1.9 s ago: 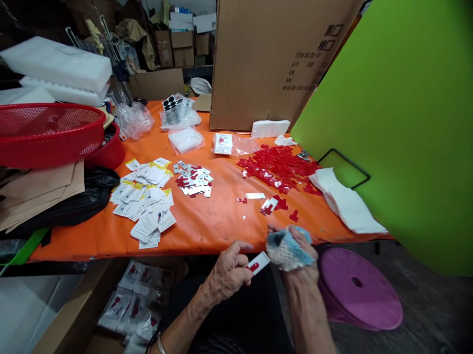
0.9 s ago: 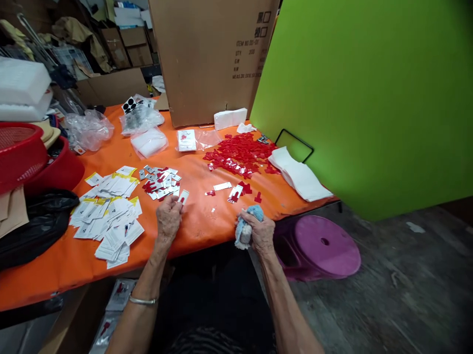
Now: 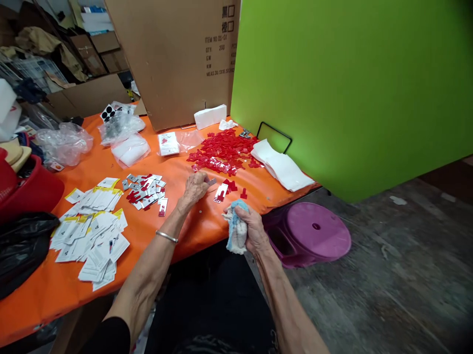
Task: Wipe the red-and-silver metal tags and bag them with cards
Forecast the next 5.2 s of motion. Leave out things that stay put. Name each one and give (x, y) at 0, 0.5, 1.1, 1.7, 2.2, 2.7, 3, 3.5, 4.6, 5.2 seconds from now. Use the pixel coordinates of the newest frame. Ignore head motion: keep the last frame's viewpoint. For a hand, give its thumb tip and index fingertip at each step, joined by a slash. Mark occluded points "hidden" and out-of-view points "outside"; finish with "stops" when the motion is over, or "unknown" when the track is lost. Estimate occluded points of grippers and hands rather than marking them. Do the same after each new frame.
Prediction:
blue and white wiping cloth: (236, 227) (213, 236) (223, 233) (194, 264) (202, 276) (230, 270) (236, 266) (234, 265) (197, 241) (223, 221)
red-and-silver metal tag: (212, 187) (209, 204) (205, 233) (187, 235) (161, 211) (152, 204) stops
red-and-silver metal tag: (222, 193) (222, 193) (222, 193) (222, 193) (222, 193) (222, 193) (227, 189) (220, 180) (190, 225) hidden
left hand: (211, 183)/(210, 186) (209, 229)/(204, 214) (197, 236)/(191, 229) (174, 238)/(174, 228) (147, 207)/(150, 210) (221, 195)/(220, 188) (220, 193)/(222, 188) (219, 183)/(220, 183) (193, 240)/(187, 225) (207, 196)/(210, 188)
right hand: (235, 206)/(235, 208) (204, 217)/(210, 225) (229, 214)/(225, 215) (182, 245)/(187, 251) (189, 254)/(199, 264) (221, 248)/(226, 256) (227, 243)/(232, 251) (233, 260)/(237, 223) (189, 221)/(196, 228) (219, 208)/(224, 216)

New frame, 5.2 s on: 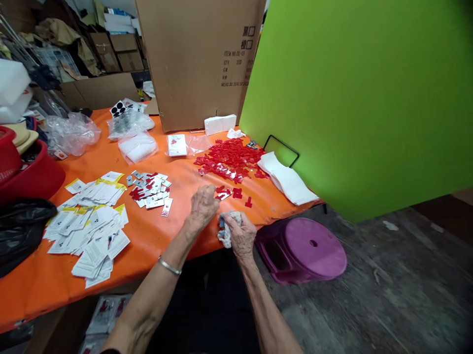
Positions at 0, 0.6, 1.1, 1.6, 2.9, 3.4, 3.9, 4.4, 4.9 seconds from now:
blue and white wiping cloth: (228, 228) (236, 227) (219, 225) (188, 243) (157, 247) (161, 247) (161, 244) (161, 241) (159, 247)
red-and-silver metal tag: (222, 195) (228, 188) (211, 220) (177, 246) hidden hidden hidden hidden hidden
small bunch of red plastic pieces: (237, 193) (237, 193) (237, 193) (237, 193) (240, 193) (240, 176) (222, 167) (222, 171) (222, 171)
left hand: (212, 201)/(215, 193) (224, 192)/(222, 188) (217, 232)/(208, 216) (185, 243)/(179, 231) (164, 227)/(157, 226) stops
right hand: (224, 214)/(228, 223) (238, 212)/(235, 215) (220, 205)/(222, 213) (180, 231)/(185, 235) (208, 200)/(208, 193) (224, 188)/(241, 177) (220, 165)/(221, 164) (218, 163)/(217, 160) (235, 135)/(236, 128)

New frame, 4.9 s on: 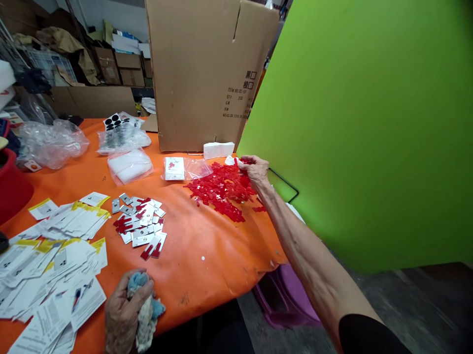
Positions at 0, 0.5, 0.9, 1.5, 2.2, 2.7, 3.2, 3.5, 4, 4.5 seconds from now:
blue and white wiping cloth: (145, 308) (145, 309) (146, 309) (144, 307) (154, 302) outside outside stops
red-and-silver metal tag: (158, 245) (158, 245) (158, 245) (158, 245) (158, 245) (158, 245) (163, 250) (167, 264) (160, 266) (152, 283)
left hand: (154, 278)/(145, 273) (152, 279)/(144, 273) (150, 280)/(143, 275) (147, 280)/(144, 275) (136, 285)/(147, 283) outside (95, 297)/(95, 273) (149, 262)/(150, 243) (145, 301)/(141, 276) (133, 286)/(130, 270)
right hand: (238, 165)/(239, 158) (223, 182)/(227, 180) (229, 160)/(227, 175) (209, 197)/(208, 199) (157, 306)/(152, 280) (134, 326)/(126, 309) (146, 286)/(148, 259) (174, 279)/(169, 263) (169, 270)/(166, 263) (160, 272)/(155, 270)

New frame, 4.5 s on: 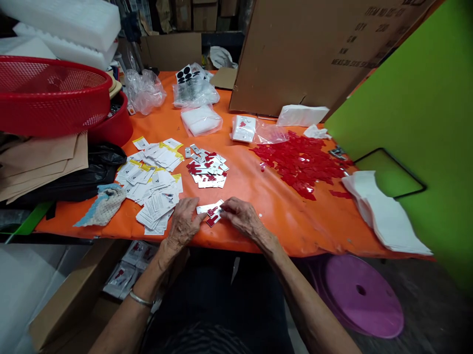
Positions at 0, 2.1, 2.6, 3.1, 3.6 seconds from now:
red-and-silver metal tag: hidden (227, 179) (233, 184) (225, 194) (217, 181)
left hand: (203, 211)/(201, 200) (211, 228)/(220, 215) (188, 209)/(190, 205) (191, 210)/(192, 205) (218, 229)/(221, 211)
right hand: (223, 210)/(218, 208) (230, 183)/(234, 185) (237, 186)/(239, 184) (230, 194)/(231, 196) (217, 186)/(220, 184)

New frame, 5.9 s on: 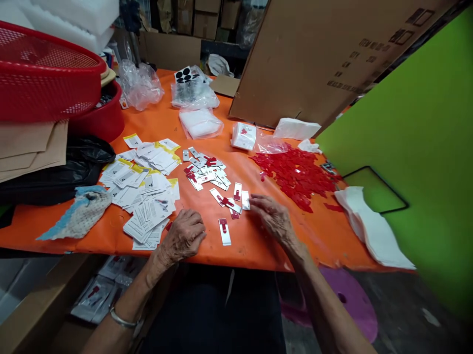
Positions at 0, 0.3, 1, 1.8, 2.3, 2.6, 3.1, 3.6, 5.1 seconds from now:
red-and-silver metal tag: (225, 231) (225, 231) (225, 231) (225, 231) (225, 231) (225, 231) (225, 231) (223, 227) (193, 213)
red-and-silver metal tag: (233, 206) (230, 203) (235, 216) (238, 217) (235, 219) (241, 220) (240, 221) (237, 256) hidden
red-and-silver metal tag: (237, 192) (237, 192) (237, 192) (237, 192) (237, 192) (237, 192) (237, 190) (232, 226) hidden
left hand: (206, 231)/(205, 235) (216, 233)/(217, 237) (230, 256)/(236, 247) (230, 256)/(233, 246) (229, 256)/(233, 246) (230, 256)/(234, 247) (229, 256)/(233, 247) (230, 257)/(235, 240) (218, 232)/(225, 217)
right hand: (252, 205)/(245, 201) (230, 209)/(232, 206) (242, 223)/(244, 224) (239, 225)/(246, 225) (234, 227)/(241, 227) (240, 218)/(242, 222) (241, 185)/(237, 180) (239, 219)/(233, 216) (194, 183)/(190, 175)

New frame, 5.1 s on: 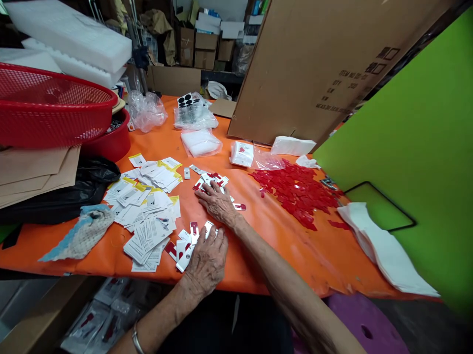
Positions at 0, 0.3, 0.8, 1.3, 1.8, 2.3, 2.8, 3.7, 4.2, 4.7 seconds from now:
bunch of red-and-silver metal tags: (212, 185) (239, 192) (261, 217) (270, 224) stops
red-and-silver metal tag: hidden hidden hidden (272, 241) (264, 245) (255, 248) (257, 244) (241, 236) (245, 241) (225, 244)
red-and-silver metal tag: hidden hidden hidden hidden (282, 256) (276, 262) (271, 259) (263, 255) stops
red-and-silver metal tag: hidden hidden hidden hidden hidden hidden hidden (265, 234) (274, 245) (252, 235)
left hand: (219, 252)/(226, 236) (216, 251)/(222, 235) (214, 250)/(222, 236) (220, 245)/(227, 236) (266, 244)/(254, 237) (255, 252)/(241, 235) (265, 260)/(252, 243) (250, 247)/(244, 236) (255, 254)/(247, 240) (238, 259)/(228, 242)
right hand: (195, 200)/(191, 193) (232, 210)/(229, 200) (276, 235)/(273, 231) (281, 234)/(286, 231) (278, 240)/(281, 239) (282, 250)/(284, 245) (262, 250)/(266, 244) (273, 237)/(280, 244) (284, 248)/(286, 252) (264, 240)/(263, 245)

